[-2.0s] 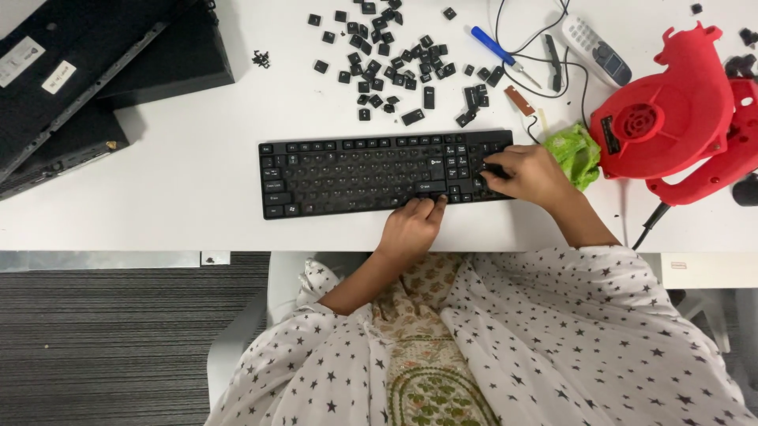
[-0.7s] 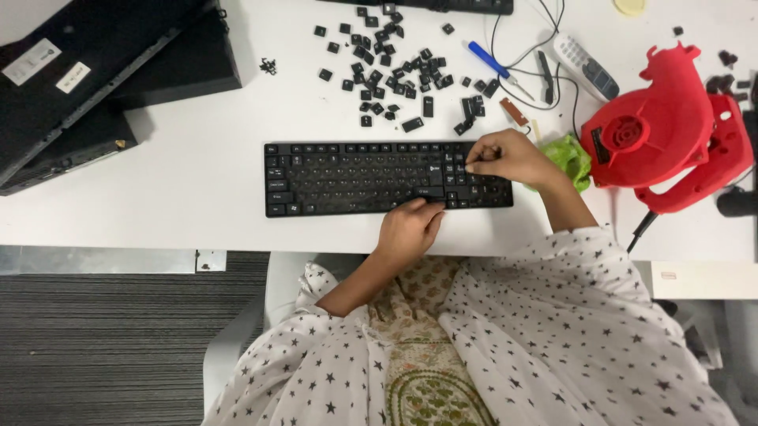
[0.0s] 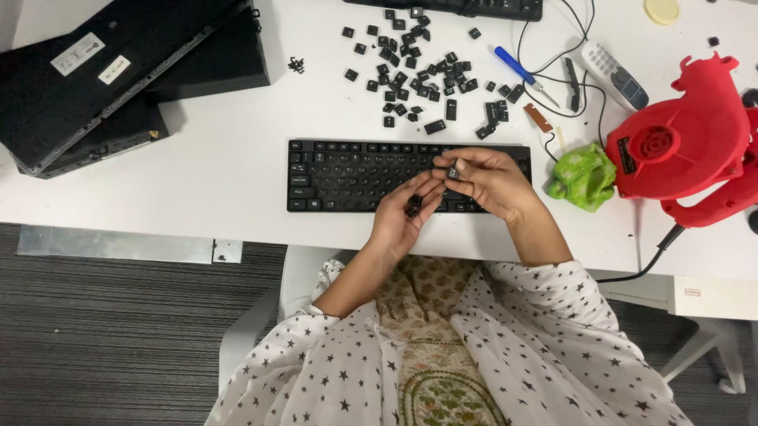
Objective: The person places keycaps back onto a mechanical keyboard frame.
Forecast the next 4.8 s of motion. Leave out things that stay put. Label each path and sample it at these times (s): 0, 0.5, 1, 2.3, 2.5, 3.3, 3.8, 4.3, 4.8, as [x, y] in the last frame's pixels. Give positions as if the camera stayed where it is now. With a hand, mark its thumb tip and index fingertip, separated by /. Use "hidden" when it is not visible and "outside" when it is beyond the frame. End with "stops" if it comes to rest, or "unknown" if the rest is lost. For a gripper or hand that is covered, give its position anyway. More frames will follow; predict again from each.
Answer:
bunch of black keycaps: [413, 205] [409, 199] [405, 197] [334, 195] [286, 180] [292, 178] [291, 178] [289, 176] [268, 173]
small black keycap: [454, 173] [426, 172] [421, 169] [383, 147] [354, 155] stops
left hand: [411, 182]/[432, 174] [409, 175]/[419, 164] [405, 172]/[415, 163] [317, 167]/[339, 152] [251, 164]/[281, 137] [251, 162]/[290, 140] [252, 162]/[290, 141] [252, 161]/[288, 138] [221, 158]/[263, 132]
right hand: [459, 163]/[446, 156] [432, 161]/[422, 148] [423, 177]/[424, 155] [384, 154]/[384, 144] [354, 161]/[356, 149] [352, 162]/[349, 157] [355, 165]/[349, 154] [348, 170]/[349, 154] [361, 171]/[359, 153]

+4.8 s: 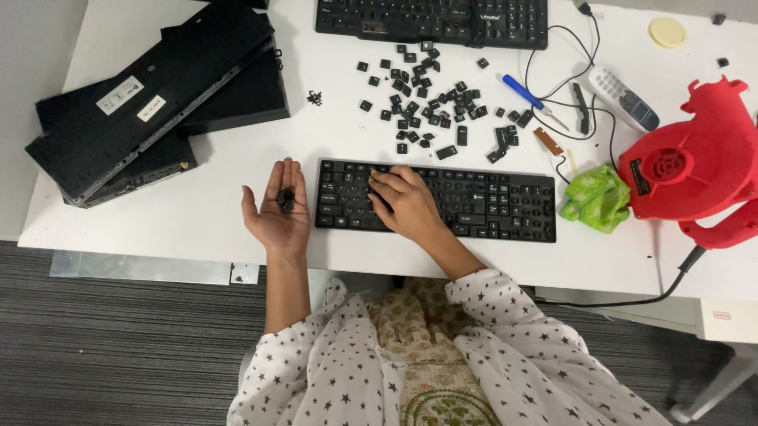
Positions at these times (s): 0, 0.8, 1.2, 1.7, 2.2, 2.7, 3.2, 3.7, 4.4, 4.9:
bunch of black keycaps: [285, 200] [299, 190] [301, 191] stops
left hand: [242, 187]/[282, 163] [228, 193]/[300, 155] [227, 192]/[306, 154] [230, 190]/[308, 154] [233, 189]/[309, 155] stops
right hand: [372, 197]/[371, 181] [473, 147]/[475, 133] [425, 160]/[426, 127] [423, 173]/[422, 138] [469, 132]/[468, 108] [458, 137]/[470, 101] [437, 134]/[446, 95] [437, 131]/[447, 92] [431, 153]/[438, 115] [502, 88]/[486, 68]

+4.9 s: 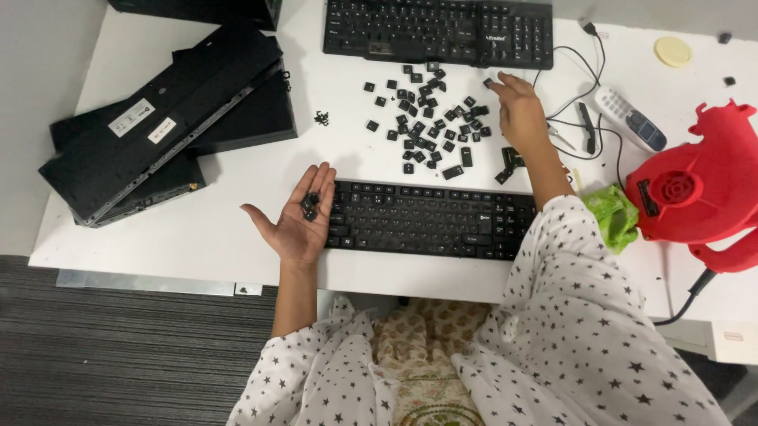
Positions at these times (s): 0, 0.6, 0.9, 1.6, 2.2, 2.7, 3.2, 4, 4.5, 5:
bunch of black keycaps: [309, 206] [300, 206] [304, 204] [307, 207] [306, 207] [303, 205] [304, 208] [371, 272] [377, 277] [376, 280]
small black keycap: [488, 83] [455, 113] [363, 193] [363, 200] [363, 199] [368, 200] [374, 200] hidden hidden hidden
left hand: [239, 206]/[314, 171] [229, 211]/[302, 169] [234, 205]/[310, 167] [239, 206]/[314, 170] [238, 206]/[314, 170] [236, 205]/[313, 170] [231, 204]/[312, 168] [300, 268]/[377, 228] [377, 258]/[386, 232] [378, 261]/[383, 233]
right hand: [507, 103]/[490, 84] [457, 116]/[454, 105] [362, 201]/[360, 185] [368, 205]/[366, 199] [366, 202]/[364, 197] [378, 214]/[362, 198] [387, 204]/[370, 193] [372, 290]/[382, 276] [378, 295]/[385, 279] [433, 275]/[447, 286]

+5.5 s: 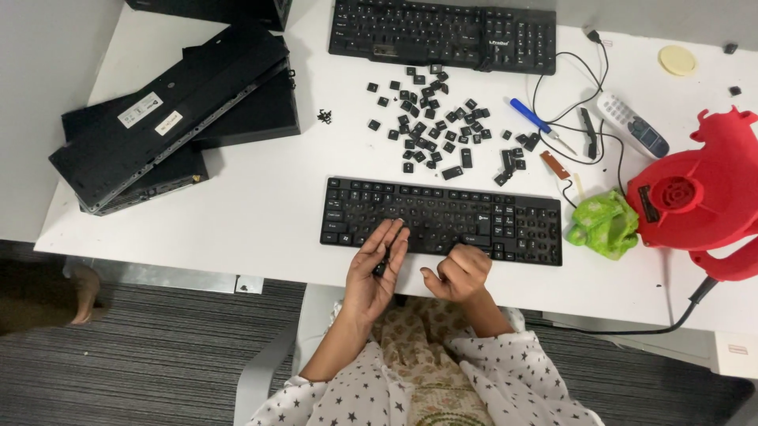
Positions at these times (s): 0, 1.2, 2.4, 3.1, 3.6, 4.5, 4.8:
bunch of black keycaps: [380, 265] [380, 264] [371, 258] [368, 252] [399, 239] [412, 248] [413, 248]
small black keycap: [518, 153] [518, 153] [519, 149] [554, 164] [593, 230] [566, 223] [554, 225]
left hand: [383, 244]/[390, 221] [382, 244]/[390, 222] [369, 239]/[376, 217] [367, 233]/[373, 211] [400, 222]/[404, 197] [422, 238]/[432, 211] [423, 238]/[433, 212]
right hand: [422, 265]/[446, 273] [426, 258]/[446, 267] [531, 152]/[519, 143] [555, 170]/[557, 156] [591, 234]/[596, 221] [567, 229]/[568, 216] [556, 229]/[556, 217]

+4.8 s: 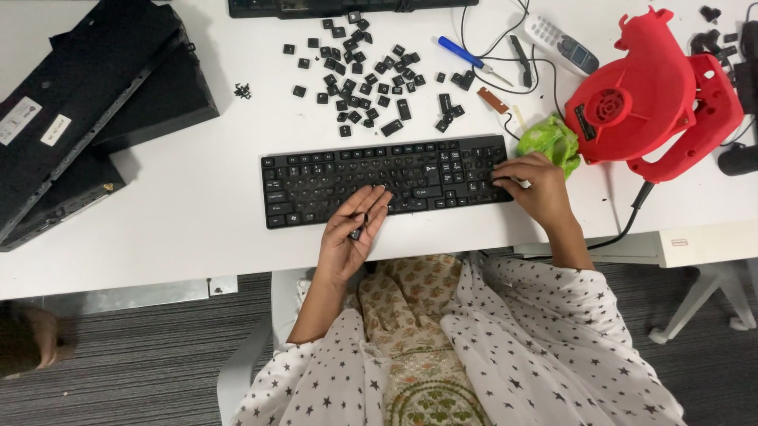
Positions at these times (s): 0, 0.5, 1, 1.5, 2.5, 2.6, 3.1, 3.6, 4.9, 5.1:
bunch of black keycaps: [356, 230] [356, 231] [350, 233] [349, 231] [351, 234] [351, 235] [352, 244] [348, 245] [346, 244] [346, 238]
left hand: [365, 217]/[371, 188] [365, 218]/[372, 188] [357, 218]/[355, 181] [356, 218]/[353, 182] [357, 219]/[355, 183] [357, 220]/[356, 184] [359, 228]/[357, 192] [355, 230]/[355, 193] stops

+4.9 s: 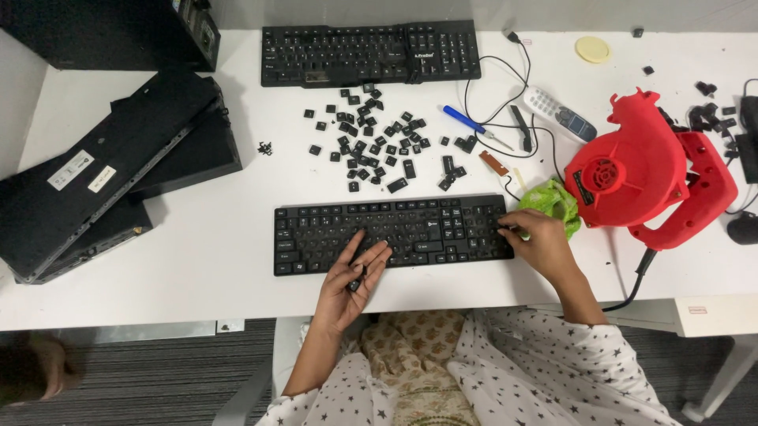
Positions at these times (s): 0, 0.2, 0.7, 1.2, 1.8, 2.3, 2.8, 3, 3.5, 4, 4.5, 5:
small black keycap: [500, 226] [494, 215] [476, 214] [470, 219] [469, 216] [472, 209] [472, 209] [472, 209] [467, 215] stops
right hand: [503, 233]/[502, 220] [497, 225]/[497, 212] [479, 218]/[478, 206] [474, 224]/[471, 215] [481, 224]/[470, 220] [445, 249]/[454, 214] [433, 268]/[451, 217] [432, 268]/[446, 215] [470, 229]/[468, 215] [468, 226]/[467, 214] stops

